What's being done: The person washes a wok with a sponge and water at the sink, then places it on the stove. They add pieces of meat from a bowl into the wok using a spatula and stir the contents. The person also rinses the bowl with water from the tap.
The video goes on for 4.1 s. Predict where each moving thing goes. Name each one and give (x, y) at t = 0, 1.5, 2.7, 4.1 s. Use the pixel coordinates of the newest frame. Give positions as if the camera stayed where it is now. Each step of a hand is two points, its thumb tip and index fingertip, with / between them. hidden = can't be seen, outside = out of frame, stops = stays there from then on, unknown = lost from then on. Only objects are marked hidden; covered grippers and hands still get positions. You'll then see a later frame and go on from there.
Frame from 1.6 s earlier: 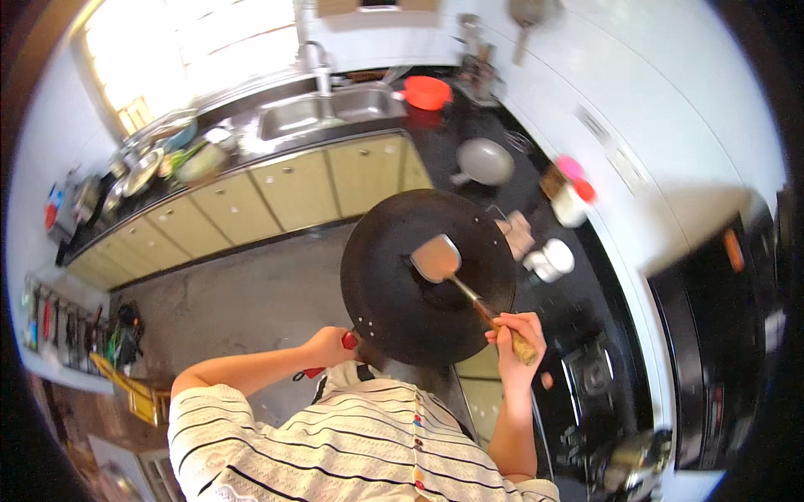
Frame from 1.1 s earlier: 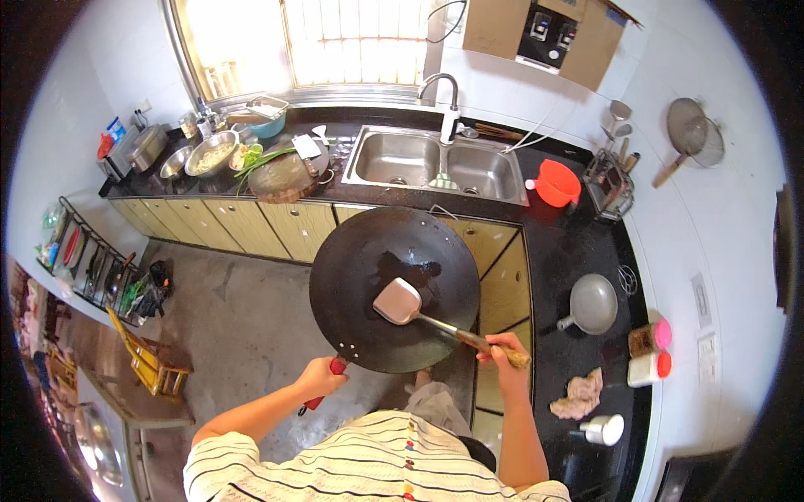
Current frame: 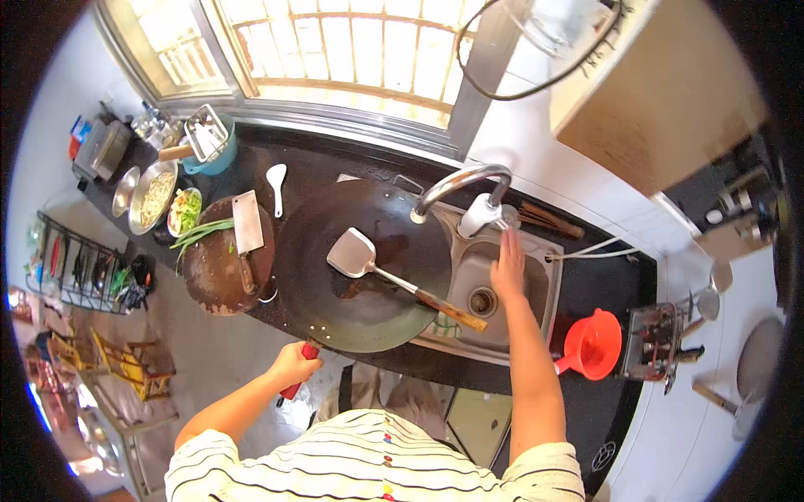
black wok with red handle: (364, 265) (393, 265) (338, 220) (296, 220)
metal spatula with wooden handle: (403, 284) (464, 276) (471, 244) (457, 228)
left hand: (322, 364)/(313, 360) (363, 362)/(358, 359) (288, 325)/(279, 314) (265, 323)/(258, 321)
right hand: (498, 263)/(505, 238) (488, 282)/(487, 278) (512, 239)/(500, 238) (511, 244)/(503, 243)

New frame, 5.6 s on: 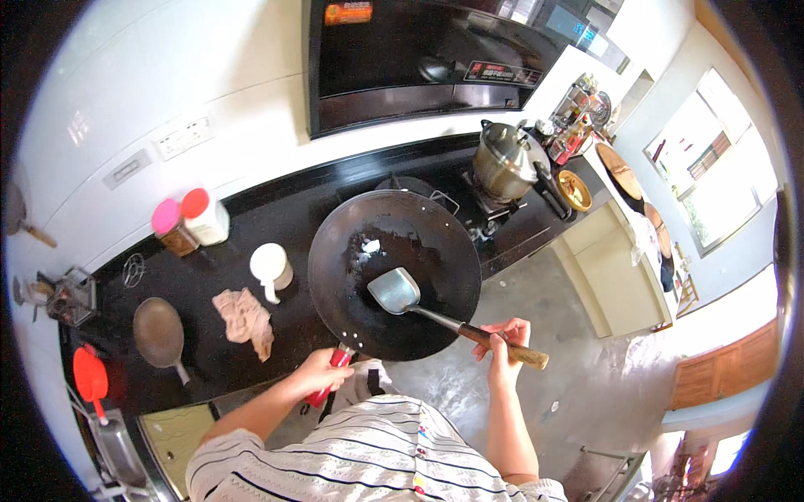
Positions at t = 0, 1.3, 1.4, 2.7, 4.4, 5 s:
black wok with red handle: (394, 275) (411, 197) (409, 197) (407, 198) (371, 251) (374, 252)
metal spatula with wooden handle: (448, 323) (446, 225) (442, 220) stops
stove knob: hidden (472, 232) (472, 232) (462, 242) (484, 218) (485, 219)
left hand: (353, 373)/(344, 370) (380, 270)/(371, 268) (378, 270)/(369, 270) (372, 266)/(355, 258) (380, 269)/(370, 261) (380, 270)/(368, 261)
right hand: (495, 335)/(507, 329) (466, 260)/(473, 246) (465, 262)/(471, 246) (453, 253)/(459, 240) (482, 227)/(482, 210) (480, 223)/(484, 212)

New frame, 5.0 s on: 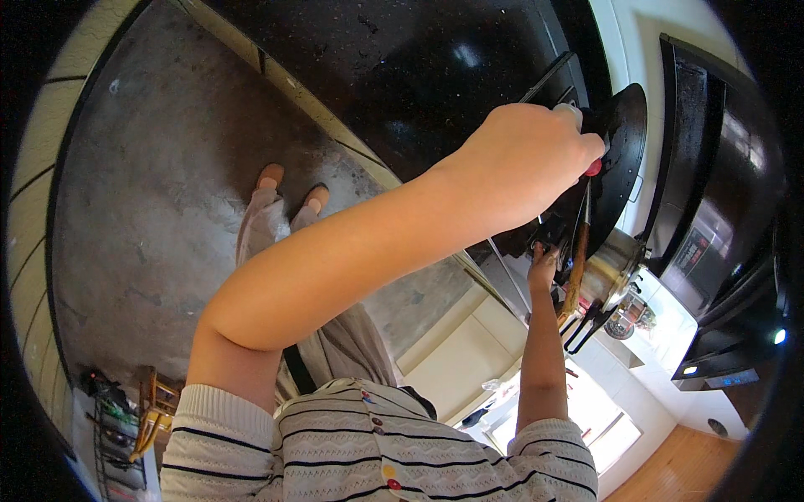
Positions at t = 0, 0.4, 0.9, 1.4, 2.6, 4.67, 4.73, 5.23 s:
metal spatula with wooden handle: (584, 228) (584, 228) (584, 228) (584, 228) (584, 228) (629, 237) (624, 243) (633, 252)
left hand: (568, 175)/(584, 151) (568, 172)/(588, 147) (570, 174)/(585, 149) (570, 175)/(585, 149) (566, 175)/(580, 149) (549, 137)/(571, 114) (543, 133)/(567, 111) (550, 134)/(569, 109)
right hand: (538, 243)/(550, 243) (534, 249)/(549, 256) (537, 245)/(553, 242) (537, 252)/(558, 248) (534, 243)/(548, 245) (650, 278)/(644, 281) (653, 278)/(648, 281) (661, 273)/(656, 275)

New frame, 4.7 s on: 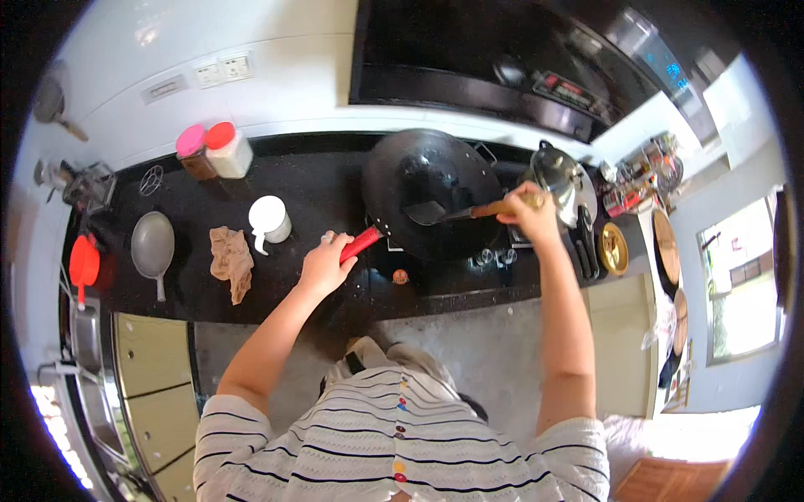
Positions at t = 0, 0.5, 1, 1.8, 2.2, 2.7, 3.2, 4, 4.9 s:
metal spatula with wooden handle: (471, 212) (500, 202) (485, 203) (475, 218) (483, 218) (493, 225) (491, 214) (476, 208) (479, 205)
left hand: (353, 258)/(349, 239) (353, 257)/(346, 240) (365, 278)/(365, 259) (366, 319)/(376, 299) (365, 327)/(369, 307) (367, 334)/(372, 325) (367, 333)/(358, 322) (368, 335)/(365, 321) (367, 334)/(374, 327)
right hand: (507, 197)/(511, 201) (508, 185)/(514, 187) (503, 202)/(507, 203) (487, 231)/(496, 230) (493, 224)/(503, 224) (510, 205)/(514, 211) (502, 209)/(509, 211) (498, 206)/(500, 210) (491, 209)/(498, 207)

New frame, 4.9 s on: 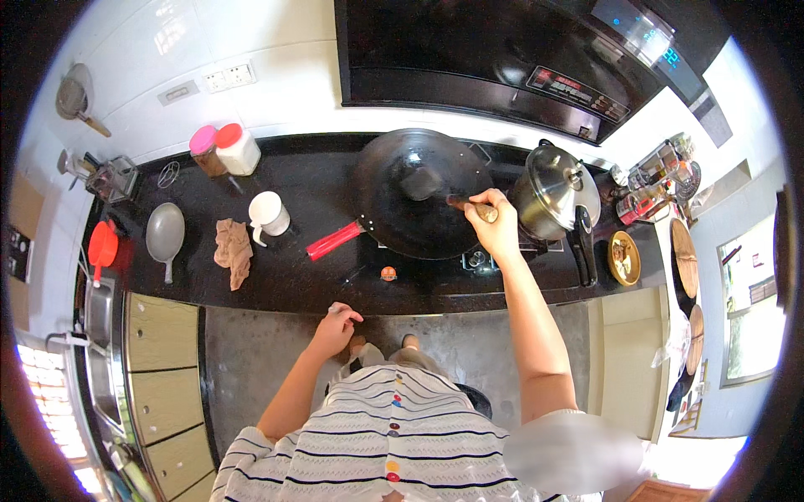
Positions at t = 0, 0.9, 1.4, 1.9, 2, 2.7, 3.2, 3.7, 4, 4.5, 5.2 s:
metal spatula with wooden handle: (451, 200) (463, 201) (455, 197) (458, 188) (469, 200) (467, 198) (470, 203) (464, 218) (448, 193) (454, 194) (427, 203)
left hand: (349, 326)/(357, 320) (349, 325)/(356, 317) (346, 325)/(354, 318) (350, 325)/(357, 318) (349, 326)/(356, 319) (330, 269)/(340, 254) (335, 251)/(339, 235) (338, 257)/(342, 242) stops
right hand: (466, 204)/(474, 202) (485, 177)/(490, 181) (482, 169)/(485, 173) (484, 175)/(487, 177) (494, 176)/(497, 178) (482, 188)/(489, 188) (478, 188)/(487, 188) (487, 184)/(491, 192) (476, 185)/(478, 190) (475, 194)/(481, 194) (432, 246)/(426, 238)

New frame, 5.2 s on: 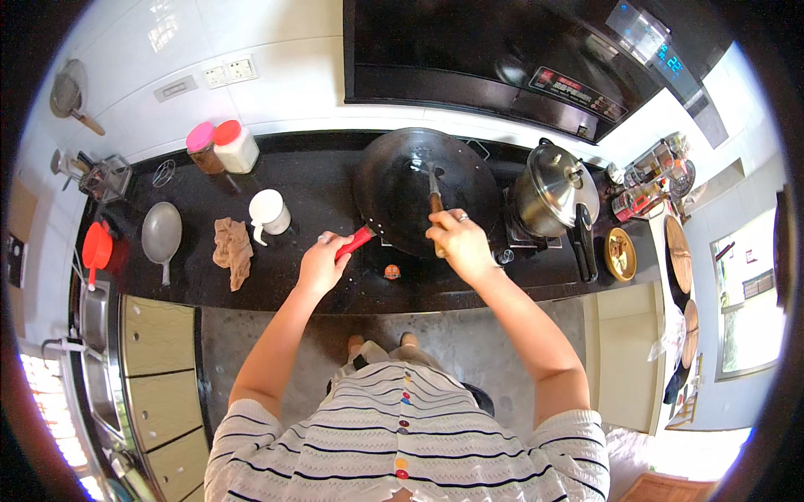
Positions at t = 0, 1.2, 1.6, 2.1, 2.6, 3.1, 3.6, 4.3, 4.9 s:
metal spatula with wooden handle: (435, 201) (481, 222) (459, 205) (431, 232) (436, 226) stops
yellow bowl of meat: (619, 254) (619, 254) (619, 254) (619, 254) (619, 254) (619, 254) (619, 254) (632, 323) (479, 337)
left hand: (347, 255)/(350, 238) (350, 259)/(352, 242) (349, 259)/(351, 243) (342, 259)/(341, 238) (411, 277)/(411, 241) (534, 326)/(542, 319) (556, 328)/(556, 309) (549, 355)/(555, 336) (430, 370)/(414, 332)
right hand: (441, 244)/(436, 236) (503, 201)/(508, 205) (469, 208)/(478, 208) (425, 263)/(434, 251) (448, 297)/(453, 286) (561, 292)/(570, 288) (604, 269)/(603, 274) (613, 365)/(621, 353) (504, 365)/(508, 329)

